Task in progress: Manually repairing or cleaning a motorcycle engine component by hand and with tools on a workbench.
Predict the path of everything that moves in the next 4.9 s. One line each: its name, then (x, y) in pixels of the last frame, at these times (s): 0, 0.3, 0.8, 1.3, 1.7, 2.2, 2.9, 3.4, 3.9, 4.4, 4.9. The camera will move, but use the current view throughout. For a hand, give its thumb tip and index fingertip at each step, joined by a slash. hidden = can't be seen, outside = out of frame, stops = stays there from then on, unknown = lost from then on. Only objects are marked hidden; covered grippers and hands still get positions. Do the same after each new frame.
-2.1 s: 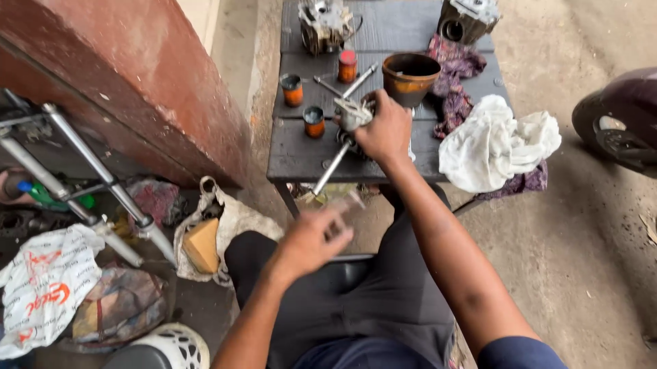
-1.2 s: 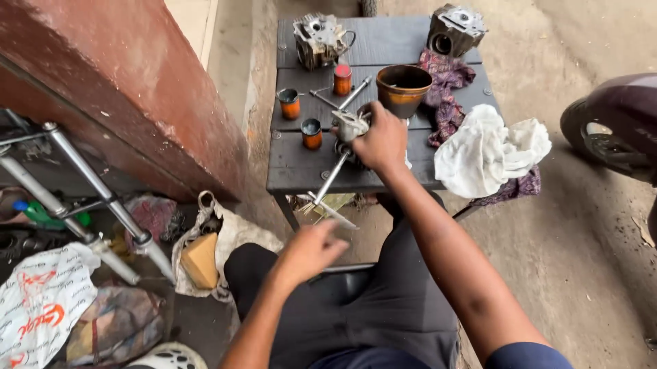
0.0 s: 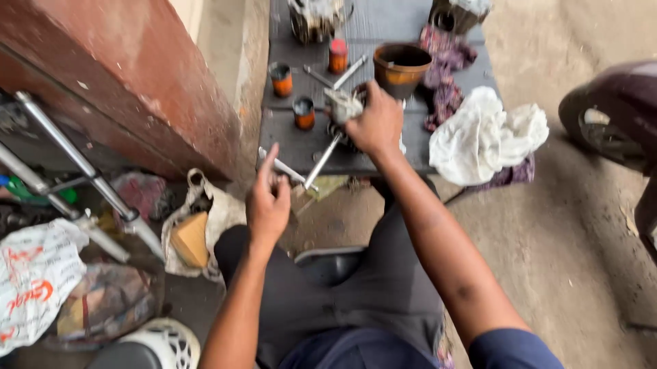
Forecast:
left hand: (308, 198)/(306, 192) (325, 221)/(323, 189) (320, 222)/(318, 206) (313, 201)/(311, 172) (307, 198)/(308, 179) (328, 219)/(328, 213) (327, 231)/(332, 208) (294, 206)/(285, 178) (328, 236)/(332, 213) (303, 194)/(301, 180) (303, 208)/(303, 181)

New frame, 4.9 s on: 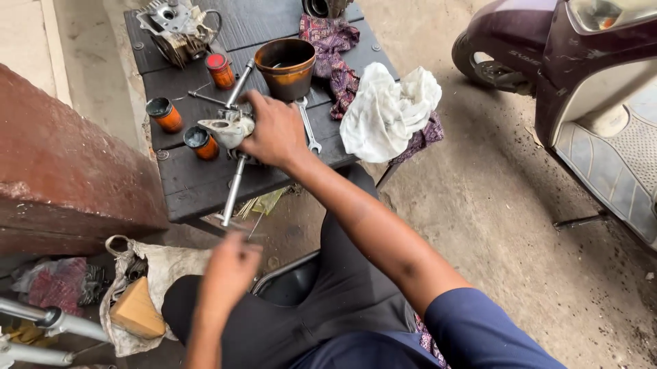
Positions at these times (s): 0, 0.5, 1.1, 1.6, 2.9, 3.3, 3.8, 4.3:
left hand: (238, 240)/(227, 213) (233, 241)/(231, 238) (260, 251)/(255, 225) (229, 236)/(222, 216) (235, 235)/(223, 210) (233, 234)/(224, 213) (255, 246)/(246, 223) (241, 238)/(227, 205)

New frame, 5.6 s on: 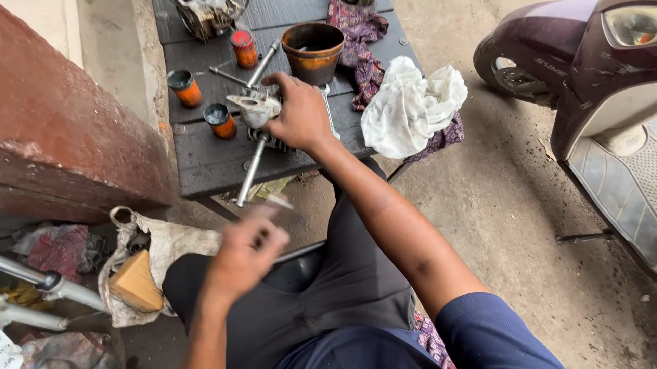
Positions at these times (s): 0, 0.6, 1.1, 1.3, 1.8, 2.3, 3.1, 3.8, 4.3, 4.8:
left hand: (255, 221)/(251, 195) (253, 226)/(247, 194) (258, 222)/(254, 193) (246, 222)/(242, 197) (269, 229)/(266, 210) (248, 216)/(227, 181) (261, 232)/(254, 204) (260, 223)/(252, 193) (257, 219)/(251, 186) (253, 223)/(246, 200)

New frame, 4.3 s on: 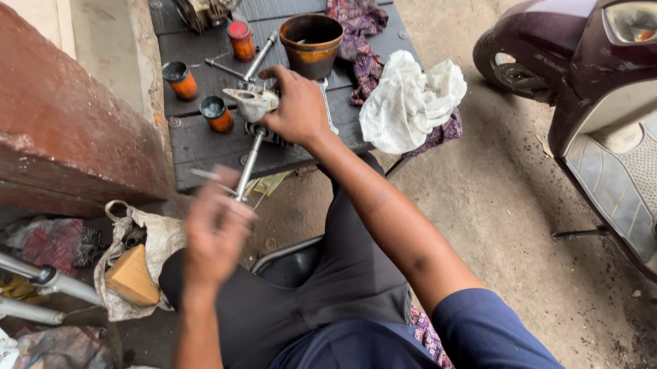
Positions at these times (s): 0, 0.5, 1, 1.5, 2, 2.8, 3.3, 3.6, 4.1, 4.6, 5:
steel T-handle socket wrench: (246, 175) (248, 177) (248, 176) (249, 177) (249, 176) (247, 175) (256, 173) (262, 171) (255, 170) (263, 175) (254, 172)
left hand: (256, 215)/(250, 182) (251, 219)/(245, 195) (269, 225)/(264, 211) (240, 207)/(236, 187) (272, 227)/(269, 197) (245, 212)/(237, 179) (259, 216)/(252, 188) (255, 212)/(246, 188) (275, 222)/(265, 188) (262, 221)/(257, 194) (278, 228)/(277, 208)

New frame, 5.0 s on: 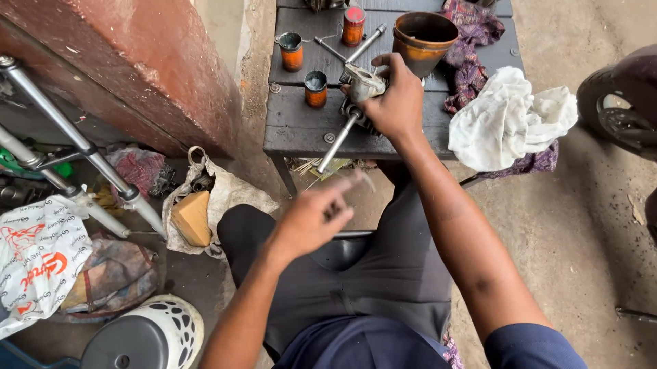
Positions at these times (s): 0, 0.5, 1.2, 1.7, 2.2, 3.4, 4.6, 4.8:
left hand: (339, 209)/(342, 190) (307, 187)/(311, 165) (310, 192)/(310, 163) (336, 212)/(338, 191) (313, 194)/(315, 177) (335, 213)/(338, 174) (321, 196)/(323, 179) (337, 199)/(336, 173)
right hand: (346, 89)/(380, 66) (342, 100)/(373, 68) (343, 99)/(371, 75) (341, 101)/(372, 77) (343, 98)/(373, 77) (353, 100)/(368, 78) (347, 96)/(371, 68) (341, 95)/(373, 62)

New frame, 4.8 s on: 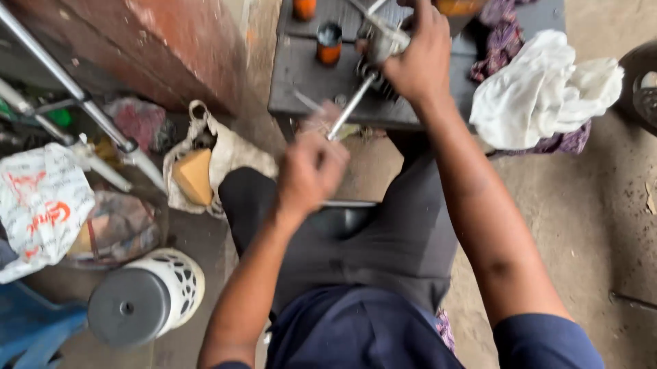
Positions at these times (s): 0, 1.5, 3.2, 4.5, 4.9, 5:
steel T-handle socket wrench: (346, 114) (342, 119) (341, 109) (325, 104) (335, 115) (328, 114)
left hand: (347, 167)/(348, 138) (334, 174)/(343, 148) (342, 180)/(349, 161) (329, 162)/(334, 138) (335, 176)/(337, 151) (361, 183)/(363, 156)
right hand: (361, 49)/(402, 10) (356, 47)/(394, 22) (394, 51)/(411, 42) unknown

